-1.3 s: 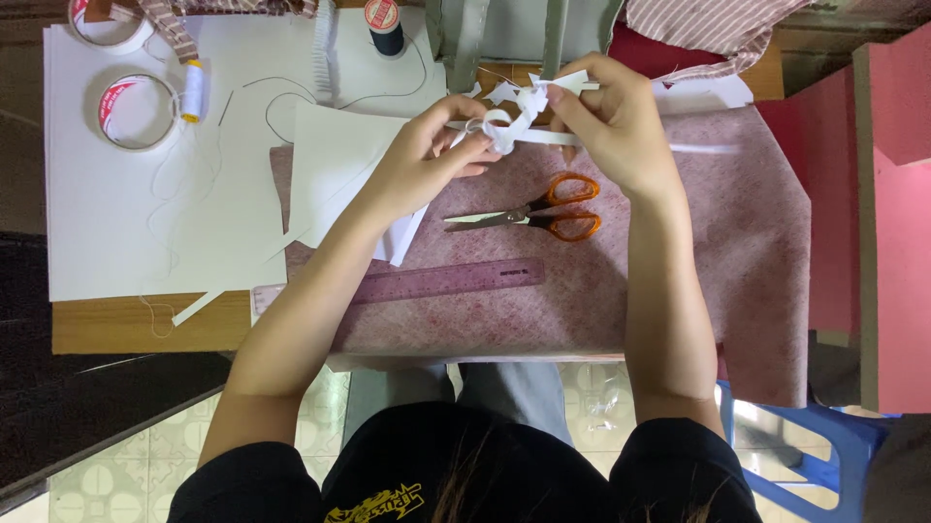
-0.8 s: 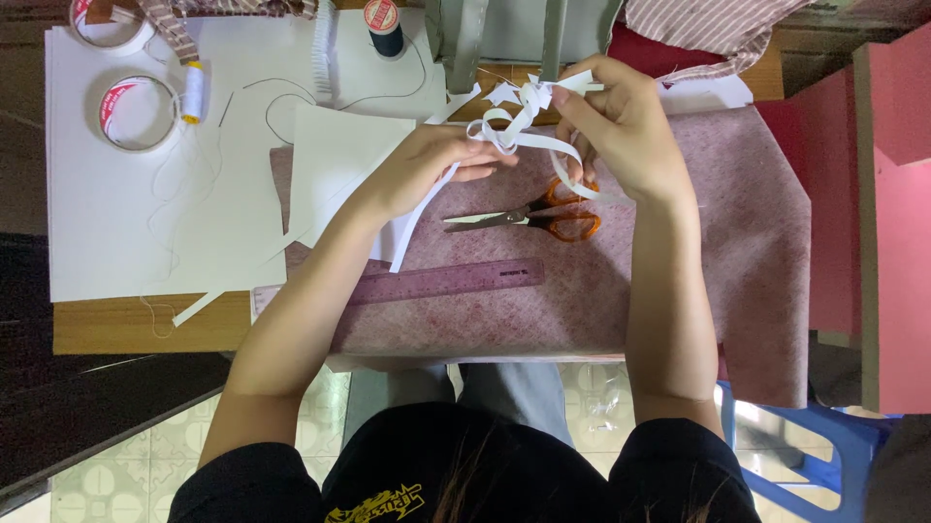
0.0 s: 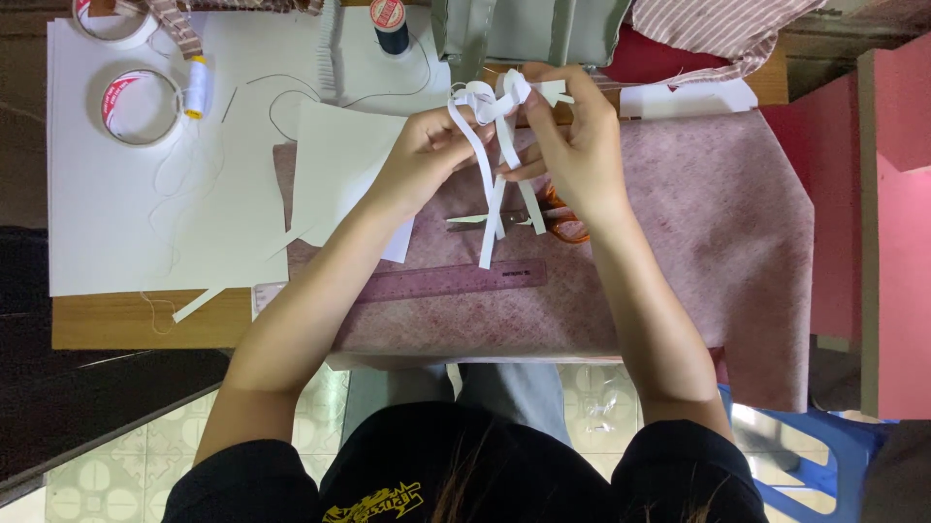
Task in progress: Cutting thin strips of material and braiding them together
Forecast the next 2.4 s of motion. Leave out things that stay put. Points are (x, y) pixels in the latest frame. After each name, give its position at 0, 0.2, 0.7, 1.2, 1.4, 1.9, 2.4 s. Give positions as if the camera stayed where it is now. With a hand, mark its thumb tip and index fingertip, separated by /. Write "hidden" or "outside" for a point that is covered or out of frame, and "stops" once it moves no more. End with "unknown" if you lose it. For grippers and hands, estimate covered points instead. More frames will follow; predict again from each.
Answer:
braided white paper strips: (505, 97) (508, 90) (499, 88) (503, 81) (520, 89) (520, 114) (520, 148)
left hand: (493, 133)/(500, 138) (493, 140)/(511, 124) (500, 137)/(511, 133) (493, 129)/(501, 130) (499, 160)/(505, 159) (504, 156)/(494, 160) (508, 176)/(510, 181)
right hand: (531, 99)/(530, 91) (537, 94)/(541, 90) (537, 90)/(541, 88) (546, 85)/(550, 79) (574, 75)/(576, 78) (566, 99)/(576, 107) (543, 131)/(543, 130)

